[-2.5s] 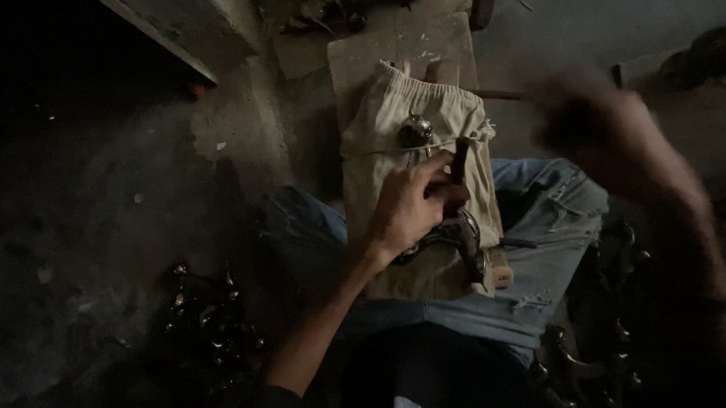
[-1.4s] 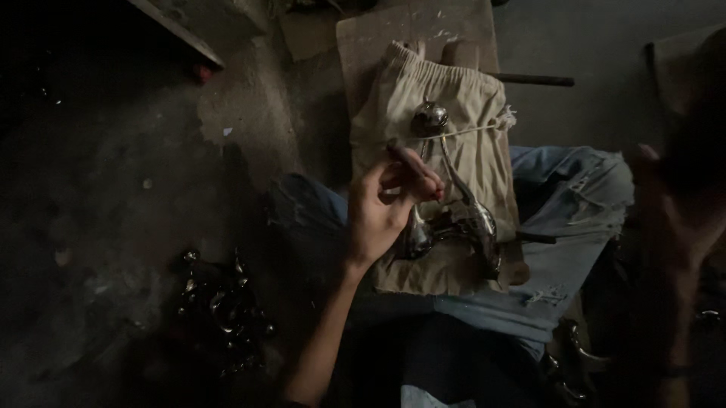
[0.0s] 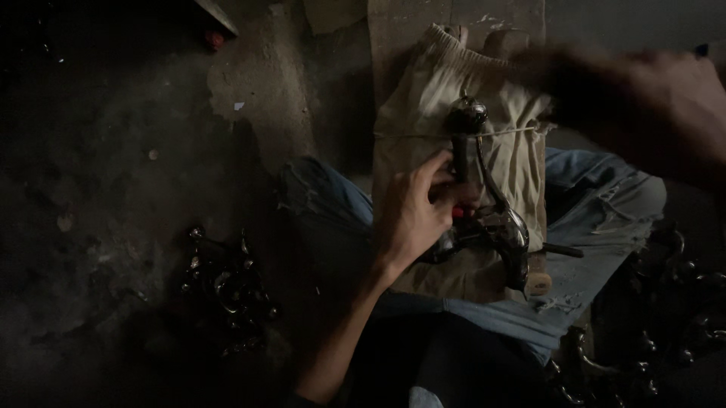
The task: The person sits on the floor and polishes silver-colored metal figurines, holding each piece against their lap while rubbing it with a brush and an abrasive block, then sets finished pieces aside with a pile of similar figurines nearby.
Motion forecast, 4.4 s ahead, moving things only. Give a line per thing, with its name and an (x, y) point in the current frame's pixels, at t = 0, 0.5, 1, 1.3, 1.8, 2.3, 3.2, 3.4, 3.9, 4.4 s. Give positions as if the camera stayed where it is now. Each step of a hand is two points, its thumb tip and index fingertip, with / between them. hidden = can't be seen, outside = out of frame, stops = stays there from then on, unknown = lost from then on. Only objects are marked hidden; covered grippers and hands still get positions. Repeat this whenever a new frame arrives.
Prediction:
wooden striking block: (573, 82) (544, 48) (598, 103) (581, 136) (676, 213) (555, 229) (624, 203) (625, 175) (528, 130) (550, 96)
dark rod-shaped hand tool with red tip: (461, 170) (462, 169) (470, 171) (483, 188) (508, 212) (429, 213) (456, 157) (462, 160) stops
silver long-necked animal figurine: (485, 206) (485, 206) (485, 206) (485, 206) (485, 206) (483, 205) (463, 202) stops
left hand: (464, 190)/(452, 147) (466, 188)/(453, 146) (474, 196)/(472, 171) (481, 199)/(492, 184) (502, 222)/(522, 210) (444, 221)/(444, 219) (455, 179)/(459, 132) (448, 179)/(464, 133) (456, 186)/(466, 138) (450, 181)/(457, 141)
right hand: (562, 118)/(557, 68) (554, 121)/(533, 77) (574, 102)/(506, 116) (604, 141)/(588, 87) (622, 224)/(624, 169) (542, 268)/(551, 224) (568, 246)/(608, 205) (590, 240)/(622, 200) (559, 167)/(564, 120) (544, 130)/(543, 59)

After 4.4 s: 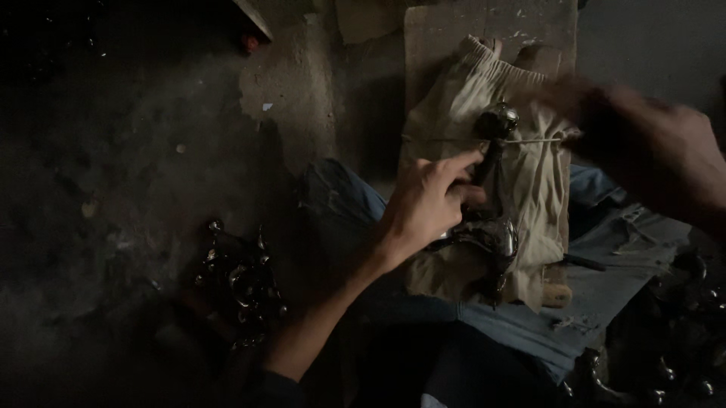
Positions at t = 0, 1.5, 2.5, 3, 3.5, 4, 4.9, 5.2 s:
wooden striking block: (579, 111) (477, 139) (522, 52) (510, 49) (512, 44) (497, 61) (572, 27) (614, 121)
dark rod-shaped hand tool with red tip: (484, 172) (436, 184) (461, 164) (451, 167) (452, 168) (451, 171) (482, 175) (509, 179)
left hand: (474, 189)/(482, 150) (453, 200)/(438, 196) (467, 187)/(451, 142) (461, 183)/(438, 144) (469, 187)/(444, 143) (473, 182)/(447, 159) (488, 191)/(479, 146) (481, 200)/(505, 166)
right hand: (570, 144)/(575, 75) (532, 131)/(487, 105) (535, 103)/(540, 57) (536, 108)/(517, 84) (537, 85)/(497, 43) (520, 106)/(488, 64) (570, 110)/(591, 25) (593, 153)/(594, 105)

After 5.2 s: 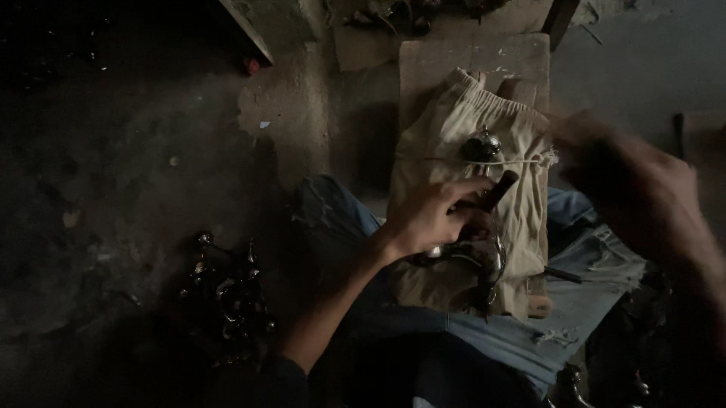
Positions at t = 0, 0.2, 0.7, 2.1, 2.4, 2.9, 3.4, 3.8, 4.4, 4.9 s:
wooden striking block: (584, 147) (593, 182) (590, 222) (562, 229) (609, 236) (645, 205) (571, 117) (488, 119) (534, 95) (545, 182)
dark rod-shaped hand tool with red tip: (493, 197) (505, 210) (513, 224) (509, 234) (514, 227) (469, 198) (449, 197) (450, 197) (461, 201) (486, 215)
left hand: (468, 217)/(489, 186) (485, 220)/(508, 203) (482, 228)/(519, 213) (470, 224)/(520, 228) (489, 231)/(520, 227) (472, 219)/(476, 203) (455, 211)/(452, 199) (456, 210)/(456, 201) (462, 221)/(465, 207) (480, 231)/(489, 210)
right hand: (567, 175)/(566, 133) (586, 202)/(597, 177) (608, 242)/(615, 220) (595, 252)/(597, 222) (593, 241)/(619, 212) (588, 207)/(612, 197) (559, 169)/(578, 93) (524, 180)/(487, 127) (542, 159)/(524, 87) (572, 221)/(561, 180)

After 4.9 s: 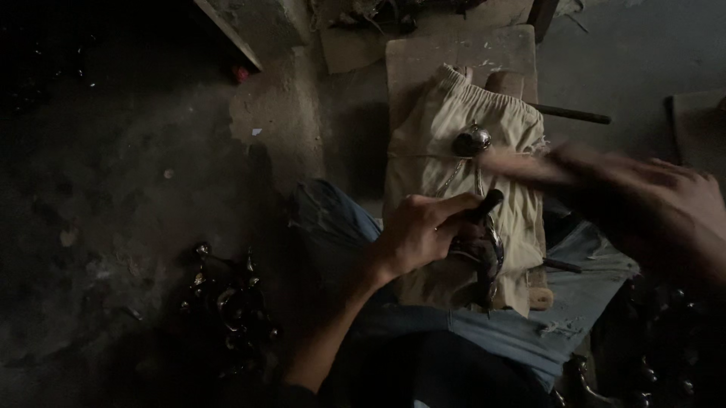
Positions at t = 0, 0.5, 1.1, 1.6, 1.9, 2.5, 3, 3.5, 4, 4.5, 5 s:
wooden striking block: (539, 173) (627, 227) (555, 284) (594, 186) (583, 159) (530, 107) (509, 124) (595, 150) (529, 183) (519, 175) (483, 171)
dark rod-shaped hand tool with red tip: (482, 210) (503, 231) (500, 256) (470, 197) (473, 197) (449, 200) (443, 200) (474, 205) (479, 211) (469, 215) (436, 226)
left hand: (477, 226)/(484, 205) (485, 241)/(506, 232) (482, 250)/(504, 257) (464, 215)/(476, 199) (461, 215)/(479, 189) (444, 214)/(451, 207) (451, 214)/(450, 203) (466, 220)/(475, 200) (465, 219)/(485, 199) (460, 224)/(471, 208) (444, 231)/(450, 225)
right hand: (568, 211)/(555, 170) (600, 259)/(601, 223) (558, 275)/(581, 257) (575, 216)/(594, 181) (549, 183)/(549, 150) (535, 147)/(500, 106) (562, 152)/(529, 96) (602, 171)/(601, 145) (569, 190)/(561, 168) (572, 176)/(559, 147) (540, 175)/(504, 134)

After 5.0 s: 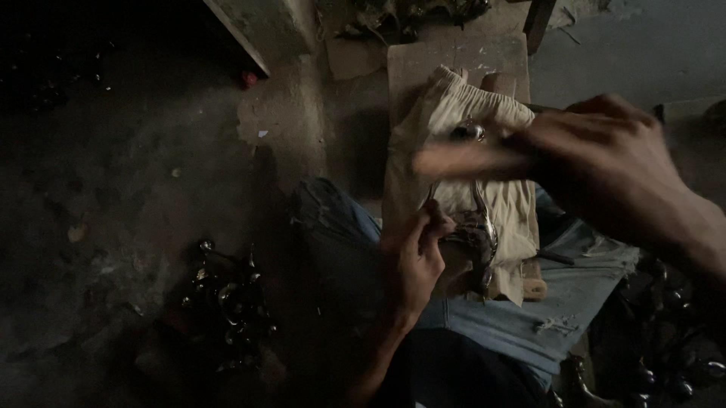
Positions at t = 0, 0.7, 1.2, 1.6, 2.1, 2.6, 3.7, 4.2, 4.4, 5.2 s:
wooden striking block: (476, 162) (495, 101) (483, 163) (504, 133) (593, 157) (653, 228) (634, 226) (614, 202) (616, 201) (524, 126)
dark rod-shaped hand tool with red tip: (432, 218) (431, 204) (440, 203) (448, 205) (470, 220) (410, 179) (498, 205) (507, 212) (505, 211) (448, 202)
left hand: (441, 222)/(446, 216) (437, 209)/(441, 206) (439, 210)/(449, 208) (443, 217)/(451, 202) (465, 225)/(471, 213) (418, 196)/(415, 197) (494, 234)/(515, 192) (478, 227)/(504, 201) (488, 231)/(523, 207) (450, 217)/(446, 198)
right hand: (531, 166)/(496, 126) (529, 138)/(503, 99) (527, 142)/(479, 117) (558, 165)/(524, 135) (587, 186)/(587, 154) (592, 238)/(618, 228) (592, 260)/(613, 232) (578, 244)/(602, 210) (573, 242)/(589, 197) (548, 166)/(536, 103)

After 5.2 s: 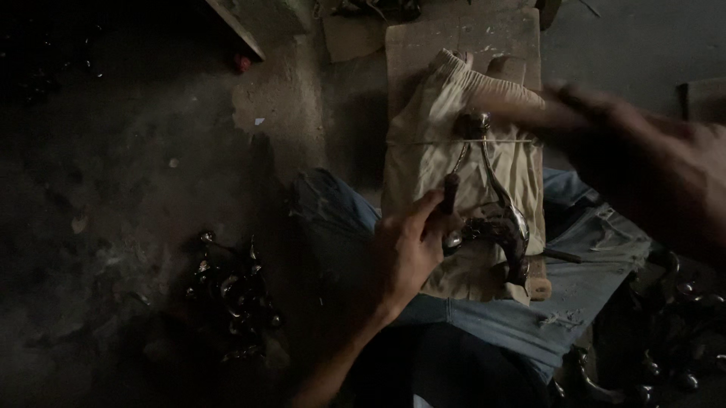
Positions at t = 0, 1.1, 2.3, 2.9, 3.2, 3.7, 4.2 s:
wooden striking block: (533, 117) (531, 151) (622, 287) (610, 263) (649, 268) (647, 174) (509, 131)
dark rod-shaped hand tool with red tip: (449, 198) (465, 199) (514, 243) (511, 243) (502, 238) (478, 211) (449, 203)
left hand: (451, 214)/(448, 194) (466, 217)/(467, 201) (467, 239)/(525, 234) (448, 228)/(509, 229) (458, 230)/(513, 224) (468, 227)/(481, 209) (446, 216)/(453, 211)
right hand: (557, 160)/(546, 92) (572, 157)/(517, 141) (563, 281)/(601, 242) (569, 290)/(626, 250) (579, 271)/(614, 245) (590, 203)/(612, 175) (544, 161)/(518, 112)

